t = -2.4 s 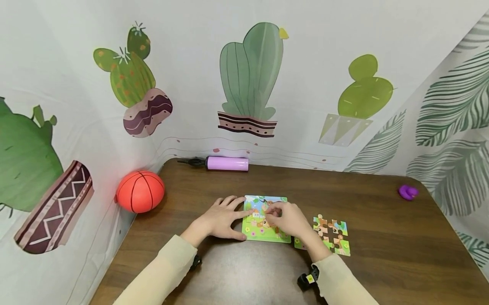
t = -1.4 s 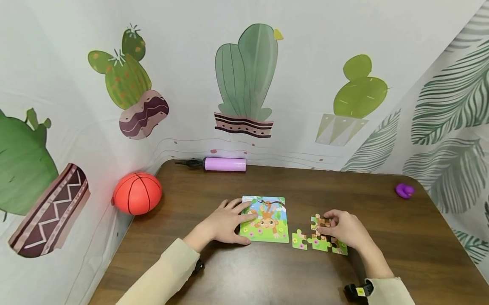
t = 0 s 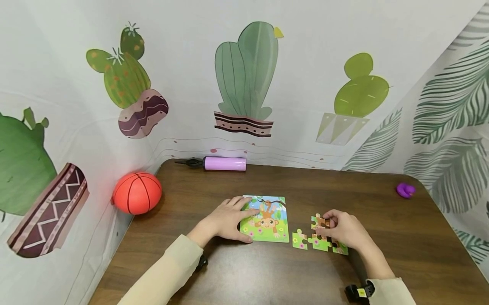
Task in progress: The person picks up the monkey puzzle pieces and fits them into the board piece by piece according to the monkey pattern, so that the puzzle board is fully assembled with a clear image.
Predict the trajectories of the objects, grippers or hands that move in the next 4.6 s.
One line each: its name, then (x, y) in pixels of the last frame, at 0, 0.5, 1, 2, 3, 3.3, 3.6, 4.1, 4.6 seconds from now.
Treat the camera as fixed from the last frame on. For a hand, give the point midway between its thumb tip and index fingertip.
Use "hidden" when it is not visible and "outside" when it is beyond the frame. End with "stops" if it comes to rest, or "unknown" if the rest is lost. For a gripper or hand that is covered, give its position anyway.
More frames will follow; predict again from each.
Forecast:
monkey face center puzzle piece: (318, 223) (318, 223) (319, 223) (317, 222) (317, 222) (317, 221) (317, 221) (305, 219) (277, 219)
right hand: (321, 226) (321, 227) (322, 227) (321, 227) (320, 225) (321, 224) (323, 221) (311, 218) (283, 217)

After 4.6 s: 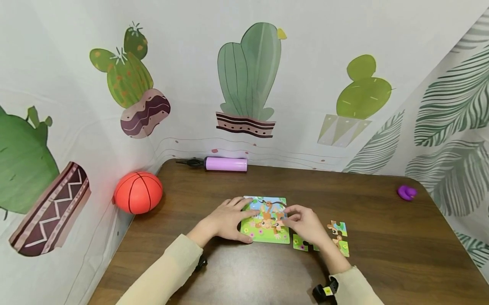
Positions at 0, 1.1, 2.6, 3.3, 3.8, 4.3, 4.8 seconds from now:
monkey face center puzzle piece: (278, 219) (266, 216) stops
right hand: (284, 218) (270, 216) (313, 211) (346, 220) (343, 228) stops

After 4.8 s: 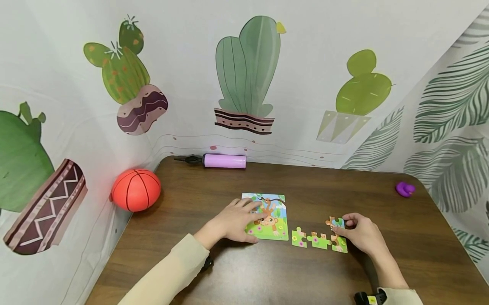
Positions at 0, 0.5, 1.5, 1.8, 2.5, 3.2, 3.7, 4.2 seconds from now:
blue and green edge puzzle piece: (336, 224) (335, 222) (317, 216) (299, 216) (279, 214) stops
right hand: (340, 225) (340, 224) (326, 214) (307, 213) (286, 211) (283, 212) (288, 213) (287, 215)

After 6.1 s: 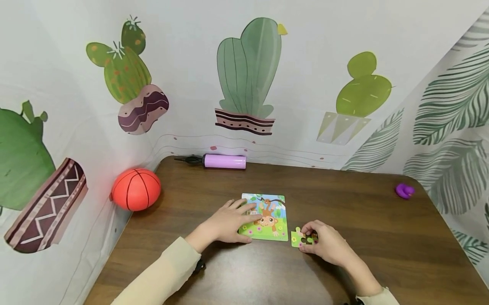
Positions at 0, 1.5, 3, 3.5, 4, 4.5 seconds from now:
green corner puzzle piece with flowers: (298, 238) (277, 234) (248, 227) stops
left hand: (259, 230) (247, 229) unknown
right hand: (302, 243) (282, 232) (254, 225) stops

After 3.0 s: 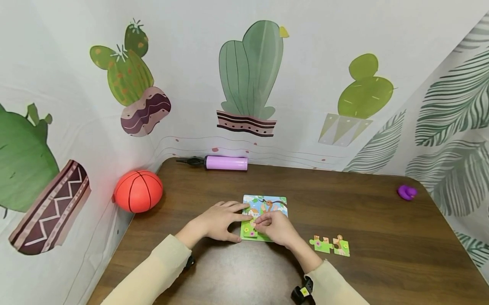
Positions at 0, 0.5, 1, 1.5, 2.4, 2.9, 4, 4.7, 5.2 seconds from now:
right hand: (256, 227) (255, 227) (256, 227) (256, 226) (277, 222) (310, 223) (323, 246) stops

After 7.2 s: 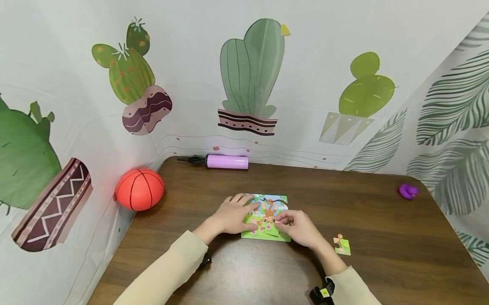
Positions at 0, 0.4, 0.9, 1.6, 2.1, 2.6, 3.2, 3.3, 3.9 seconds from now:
left hand: (261, 216) (260, 216) (260, 214) (260, 214) (261, 215) (263, 215) (267, 215) (268, 215) (271, 215)
right hand: (275, 225) (269, 224) (268, 223) (274, 228) (275, 229) (285, 229) (334, 234) (339, 238) (340, 245)

